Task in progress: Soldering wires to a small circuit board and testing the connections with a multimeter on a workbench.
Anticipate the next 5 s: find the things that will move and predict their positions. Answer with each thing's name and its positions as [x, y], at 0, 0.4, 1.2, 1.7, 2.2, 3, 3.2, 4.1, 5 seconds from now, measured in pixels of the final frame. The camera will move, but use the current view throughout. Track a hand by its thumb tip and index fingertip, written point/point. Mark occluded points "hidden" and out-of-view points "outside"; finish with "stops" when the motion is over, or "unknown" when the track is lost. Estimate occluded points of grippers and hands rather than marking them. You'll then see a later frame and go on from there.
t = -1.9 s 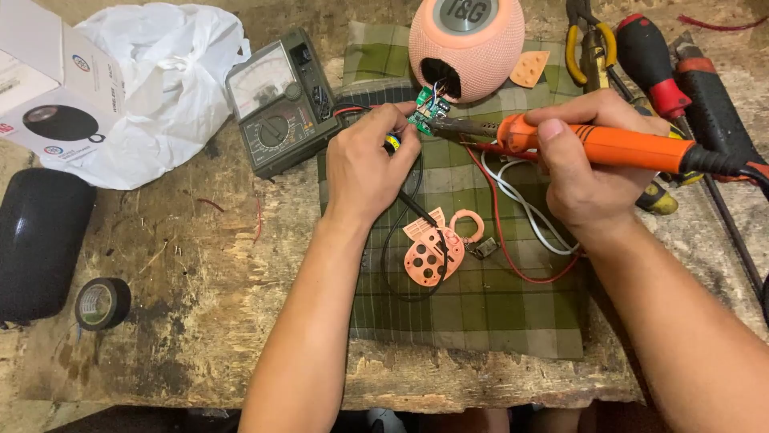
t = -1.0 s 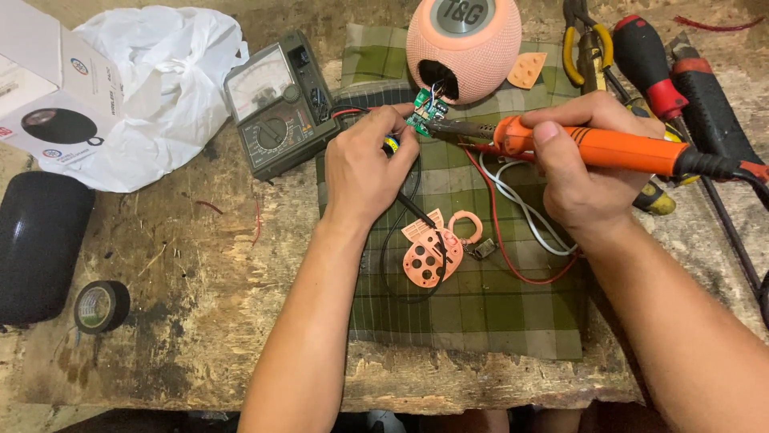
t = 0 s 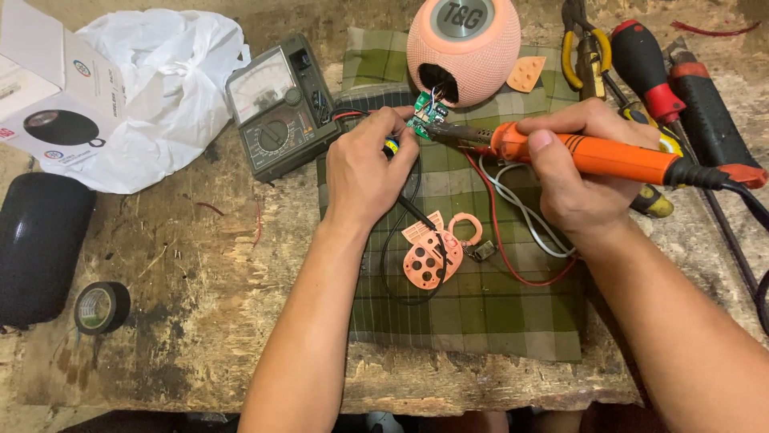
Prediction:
orange soldering iron: [577, 152] [579, 153] [573, 159] [563, 166] [556, 169] stops
right hand: [541, 131]/[527, 131] [543, 133]/[531, 132] [537, 137]/[526, 135] [526, 145]/[518, 138] [523, 150]/[515, 142] stops

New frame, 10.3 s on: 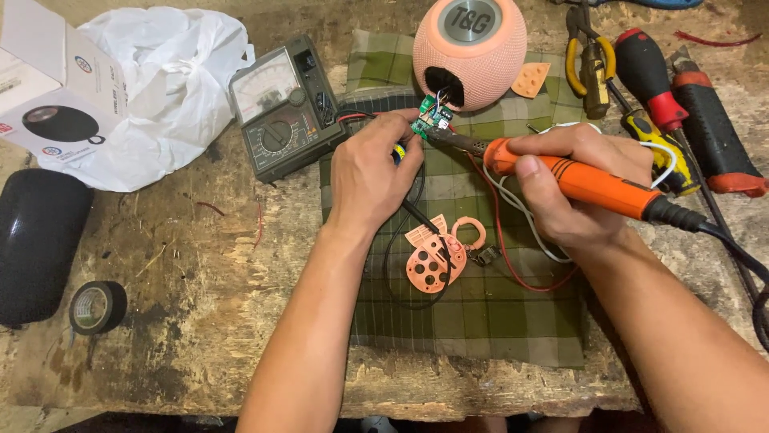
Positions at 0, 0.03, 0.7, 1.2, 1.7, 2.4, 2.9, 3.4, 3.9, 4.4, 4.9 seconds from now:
orange soldering iron: [561, 174] [561, 175] [560, 175] [601, 168] outside [616, 57] [624, 58] [710, 57] [635, 155] [598, 164] [598, 153]
left hand: [413, 140]/[408, 149] [413, 140]/[408, 148] [412, 140]/[406, 148] [410, 142]/[405, 150] [410, 141]/[407, 147] [412, 131]/[413, 127] [417, 138]/[413, 129] [414, 136]/[412, 138] stops
right hand: [525, 157]/[518, 145] [525, 157]/[518, 145] [526, 156]/[519, 149] [572, 149]/[555, 134] [732, 28]/outside [584, 69]/[601, 28] [592, 73]/[614, 30] [740, 76]/[729, 42] [648, 139]/[627, 131] [572, 146]/[562, 134] [574, 135]/[564, 125]

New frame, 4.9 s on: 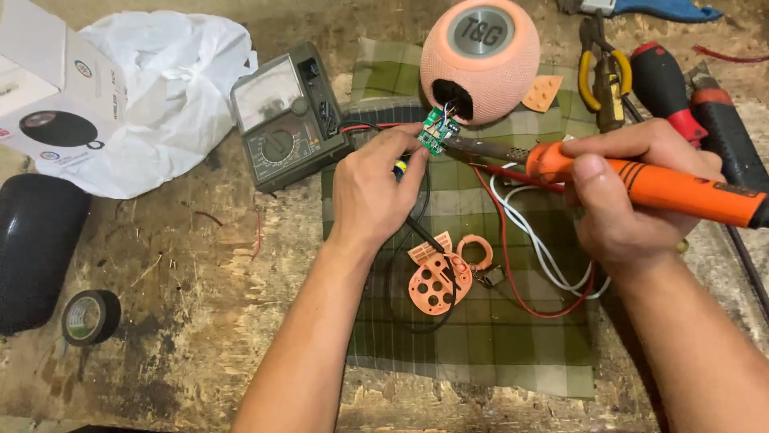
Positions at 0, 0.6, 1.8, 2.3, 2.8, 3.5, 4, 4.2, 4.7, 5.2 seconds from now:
orange soldering iron: [613, 178] [588, 177] [591, 181] [588, 180] [584, 181] [543, 158] [509, 169] [517, 170] [665, 151] [632, 190]
blue and yellow solder spool: [400, 168] [400, 169] [400, 169] [401, 169] [401, 169] [419, 197] [430, 215] [432, 217] [414, 190] [400, 169]
left hand: [420, 151]/[418, 152] [418, 154]/[419, 157] [420, 151]/[421, 153] [423, 148]/[423, 147] [425, 150]/[424, 148] [439, 165]/[443, 173] [466, 188]/[468, 193] [470, 192]/[470, 193] [422, 147]/[423, 143] [411, 156]/[409, 152]
right hand: [588, 158]/[576, 146] [561, 160]/[553, 152] [565, 163]/[555, 156] [565, 159]/[556, 156] [559, 161]/[554, 156] [511, 215]/[524, 166] [505, 192]/[491, 171] [506, 191]/[496, 175] [716, 181]/[688, 139] [670, 182]/[638, 165]

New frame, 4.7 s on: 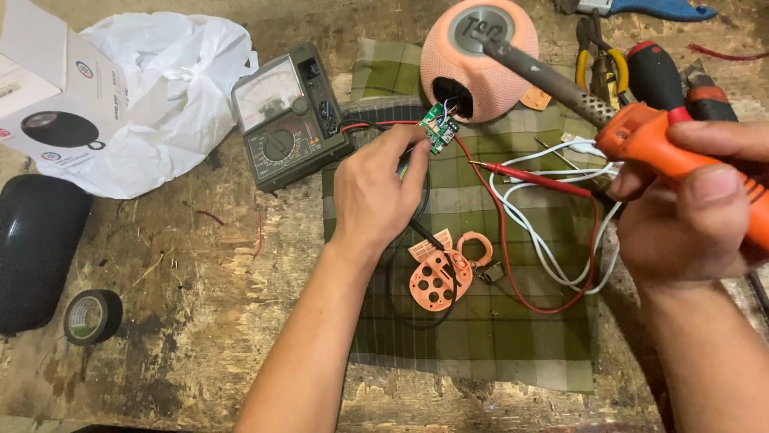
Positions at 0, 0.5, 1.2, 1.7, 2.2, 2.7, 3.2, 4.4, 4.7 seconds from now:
orange soldering iron: [661, 147] [629, 186] [579, 196] [572, 193] [584, 194] [573, 195] stops
blue and yellow solder spool: [414, 188] [400, 167] stops
left hand: [422, 145]/[423, 142] [411, 154]/[409, 151] stops
right hand: [711, 176]/[684, 135] [666, 177]/[635, 161] [555, 179]/[549, 167] [547, 177]/[542, 167] [561, 177]/[553, 163] [547, 182]/[542, 169] stops

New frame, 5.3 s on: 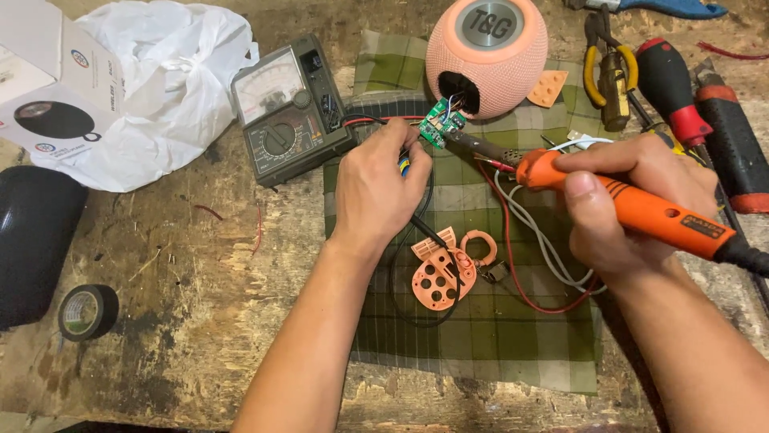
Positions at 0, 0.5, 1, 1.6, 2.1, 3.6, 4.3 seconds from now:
orange soldering iron: [601, 194] [594, 195] [597, 195] [591, 199] stops
right hand: [582, 173]/[570, 160] [571, 176]/[562, 162] [576, 177]/[565, 164] [567, 180]/[559, 166] [563, 179]/[556, 166] stops

